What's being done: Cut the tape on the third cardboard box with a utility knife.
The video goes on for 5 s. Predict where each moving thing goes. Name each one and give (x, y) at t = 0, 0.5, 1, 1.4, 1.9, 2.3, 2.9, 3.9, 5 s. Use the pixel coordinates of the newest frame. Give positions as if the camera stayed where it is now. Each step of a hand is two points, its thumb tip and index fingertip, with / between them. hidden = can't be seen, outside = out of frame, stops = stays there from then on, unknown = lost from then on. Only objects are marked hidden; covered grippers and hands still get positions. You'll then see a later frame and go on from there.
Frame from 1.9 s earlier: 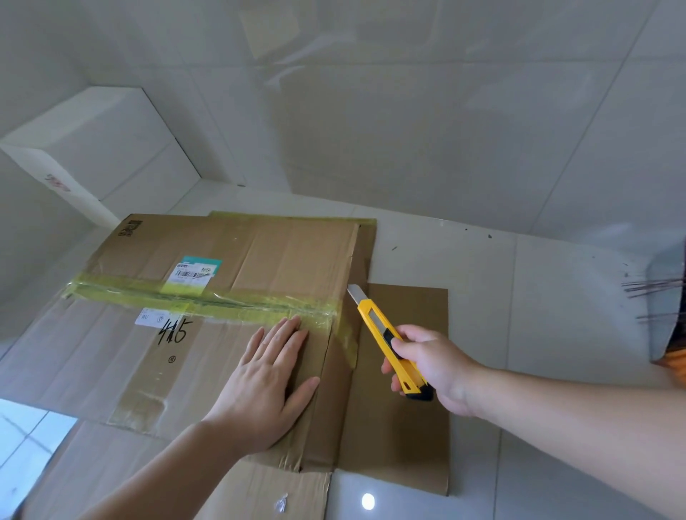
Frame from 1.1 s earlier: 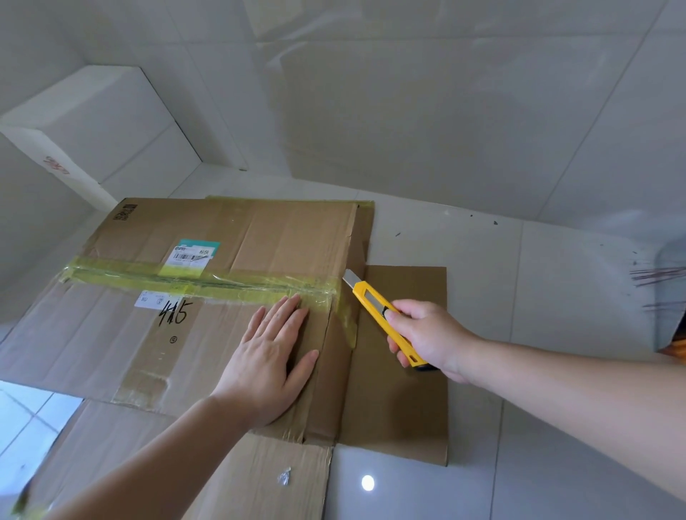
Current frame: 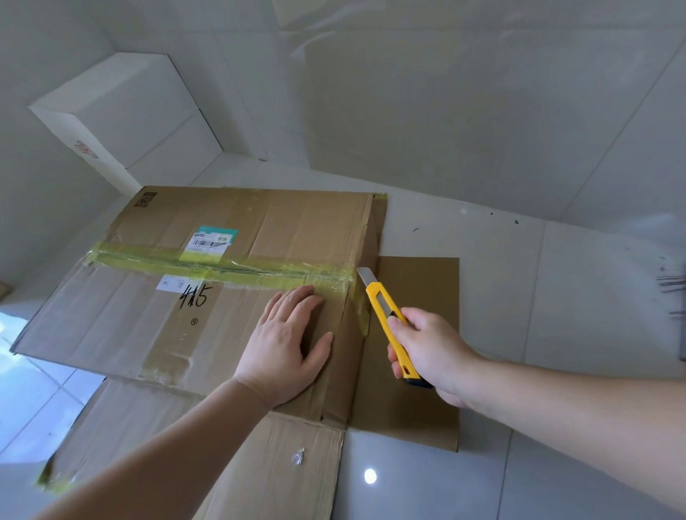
yellow utility knife: (392, 327) (386, 329) (379, 319) (379, 338) (382, 347) (387, 400) (426, 330) (383, 306) (365, 280)
brown cardboard box with yellow tape: (223, 289) (223, 289) (223, 289) (223, 289) (223, 289) (223, 289) (223, 289) (223, 289) (248, 306)
left hand: (331, 332)/(322, 300) (322, 326)/(319, 301) (320, 327)/(318, 301) (318, 325)/(318, 299) (316, 325)/(316, 300) (306, 319)/(314, 296) (337, 306)/(315, 326) (334, 317)/(322, 332) (209, 303)/(200, 302)
right hand: (389, 314)/(381, 314) (383, 313)/(375, 327) (373, 298)/(368, 312) (374, 317)/(368, 333) (373, 331)/(370, 345) (377, 382)/(380, 405) (434, 346)/(435, 352) (386, 317)/(370, 283) (369, 294)/(376, 274)

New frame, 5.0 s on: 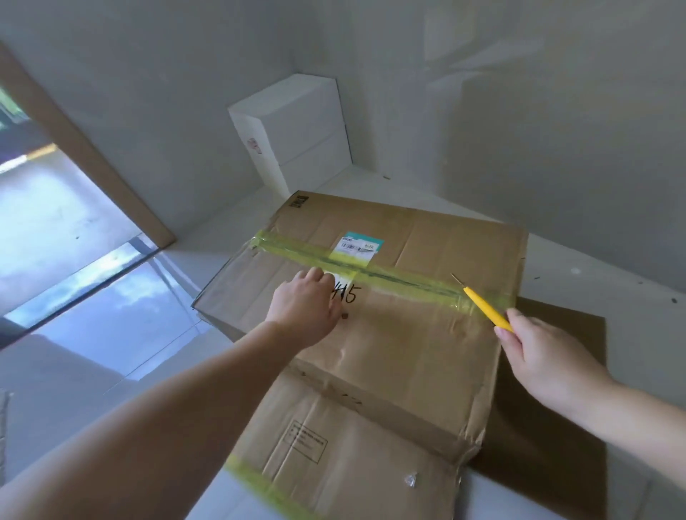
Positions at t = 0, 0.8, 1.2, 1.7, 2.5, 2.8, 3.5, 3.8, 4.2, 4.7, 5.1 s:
yellow utility knife: (492, 313) (445, 300) (425, 256) (384, 278) (390, 267) (355, 287) (335, 304) (336, 292) (365, 264) (461, 273) (448, 312)
brown cardboard box with yellow tape: (370, 306) (350, 296) (336, 288) (340, 288) (324, 289) (320, 291) (327, 283) (317, 283) (304, 304) (363, 303) (345, 311)
left hand: (339, 293)/(329, 289) (243, 275)/(216, 269) (227, 285)/(199, 285) (248, 326)/(209, 309) (271, 345)/(218, 331) (253, 305)/(219, 299) (236, 267)/(217, 262) (234, 268)/(212, 264) (230, 329)/(198, 318) (380, 385)/(350, 355) (347, 412)/(334, 394)
right hand: (497, 327)/(503, 310) (444, 310)/(467, 309) (433, 271)/(438, 271) (408, 290)/(401, 285) (395, 288)/(403, 283) (366, 313)/(371, 302) (341, 333)/(341, 327) (343, 316)/(345, 312) (378, 278)/(377, 276) (478, 292)/(481, 288) (462, 330)/(469, 335)

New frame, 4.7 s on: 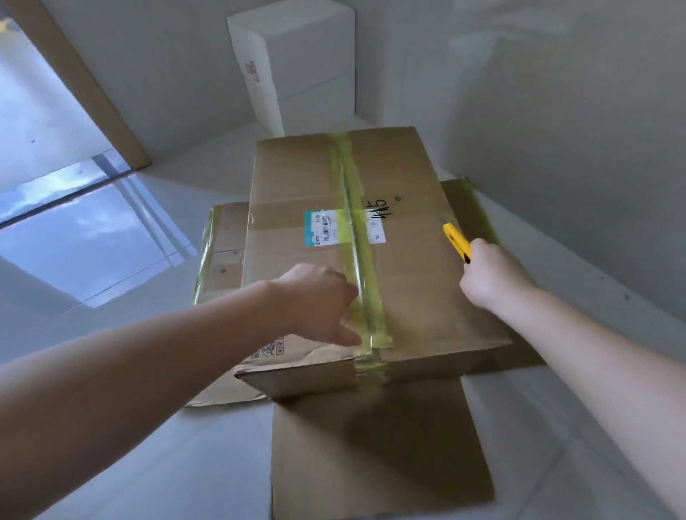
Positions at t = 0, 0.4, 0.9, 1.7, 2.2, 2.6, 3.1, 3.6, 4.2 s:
yellow utility knife: (460, 244) (442, 279) (478, 401) (534, 440) (503, 455) (507, 480) (491, 478) (452, 486) outside
brown cardboard box with yellow tape: (359, 257) (342, 262) (365, 284) (396, 302) (402, 301) stops
left hand: (364, 338)/(338, 306) (327, 358)/(317, 340) (340, 367)/(327, 351) (399, 393)/(382, 374) (426, 402)/(408, 385) (434, 408)/(411, 400) (424, 419)/(422, 383) (410, 377)/(441, 372) (405, 365)/(436, 364)
right hand: (472, 265)/(476, 262) (452, 298)/(458, 303) (474, 403)/(469, 402) (533, 432)/(529, 418) (502, 446)/(489, 443) (507, 469)/(490, 460) (493, 469)/(477, 453) (452, 474)/(443, 464) outside

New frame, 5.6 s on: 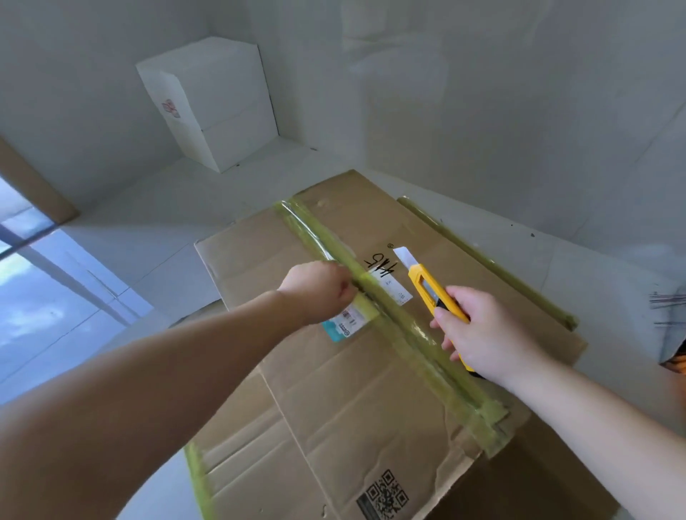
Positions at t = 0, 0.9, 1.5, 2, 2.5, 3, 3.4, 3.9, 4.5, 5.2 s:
yellow utility knife: (437, 302) (300, 208) (287, 210) (298, 219) (311, 233) (318, 241) (330, 253) (346, 269) (359, 283) (357, 282)
brown cardboard box with yellow tape: (375, 332) (360, 310) stops
left hand: (350, 281)/(337, 291) (271, 204)/(270, 209) (265, 204)/(267, 214) (260, 200)/(272, 199) (260, 200)/(270, 200) (261, 201)/(270, 204) (262, 200)/(271, 203) (263, 200)/(271, 203) (263, 200)/(272, 202) (308, 250)/(332, 255)
right hand: (439, 310)/(432, 316) (311, 215)/(313, 219) (300, 219)/(299, 222) (316, 228)/(311, 230) (325, 241)/(324, 241) (331, 249)/(331, 251) (343, 261)/(340, 262) (359, 279)/(356, 271) (373, 295)/(364, 264) (375, 296)/(372, 284)

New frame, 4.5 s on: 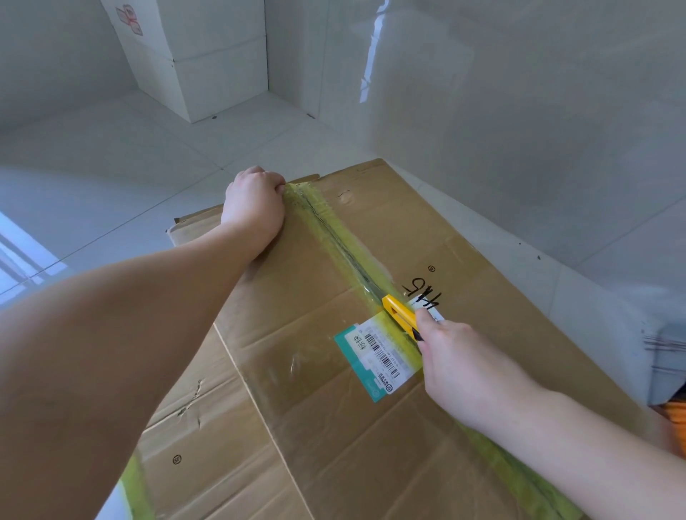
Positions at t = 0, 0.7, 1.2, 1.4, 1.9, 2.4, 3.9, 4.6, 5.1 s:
yellow utility knife: (403, 317) (403, 318) (421, 336) (428, 346) (428, 344) (426, 347) (488, 419) (524, 464) (539, 483)
left hand: (271, 182)/(280, 185) (336, 263)/(363, 272) (346, 270)/(362, 275) (349, 271)/(360, 277) (358, 272)/(365, 278) (360, 288)/(373, 294) (394, 339)/(409, 348) (394, 340)/(406, 348) (432, 383)/(440, 390)
right hand: (423, 338)/(410, 294) (429, 342)/(422, 323) (454, 365)/(433, 320) (463, 378)/(446, 351) (459, 369)/(456, 365) (464, 372)/(458, 372) (520, 451)/(500, 403) (567, 506)/(537, 439) outside/(554, 454)

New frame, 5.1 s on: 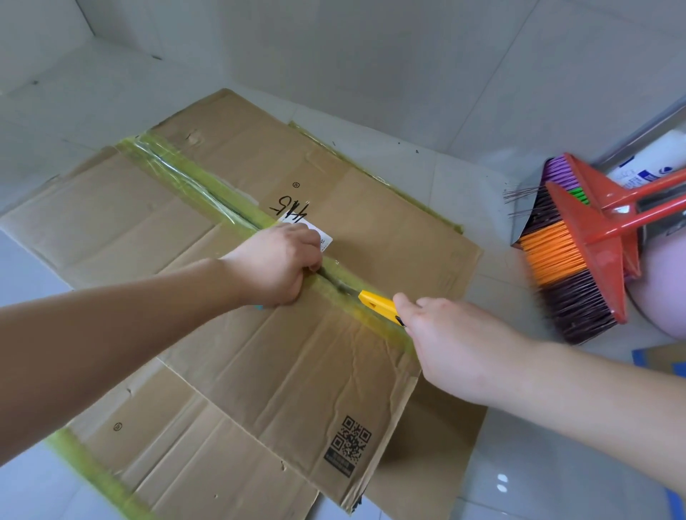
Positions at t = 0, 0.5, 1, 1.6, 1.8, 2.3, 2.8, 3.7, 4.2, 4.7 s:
yellow utility knife: (383, 308) (389, 311) (405, 320) (458, 357) (458, 357) (480, 371) (510, 389) (519, 269) (468, 188) (464, 154)
left hand: (291, 266)/(307, 272) (313, 277)/(323, 287) (317, 278)/(325, 289) (333, 287)/(342, 295) (385, 324)/(389, 330) (399, 333)/(400, 339) (401, 329)/(401, 338) (388, 240)/(397, 256) (467, 180)/(444, 189) (457, 146)/(438, 155)
right hand: (417, 320)/(391, 285) (434, 327)/(401, 299) (449, 334)/(407, 286) (501, 378)/(467, 339) (500, 378)/(471, 349) (534, 400)/(493, 360) (564, 419)/(524, 380) (536, 285)/(519, 260) (469, 187)/(480, 186) (485, 172)/(476, 140)

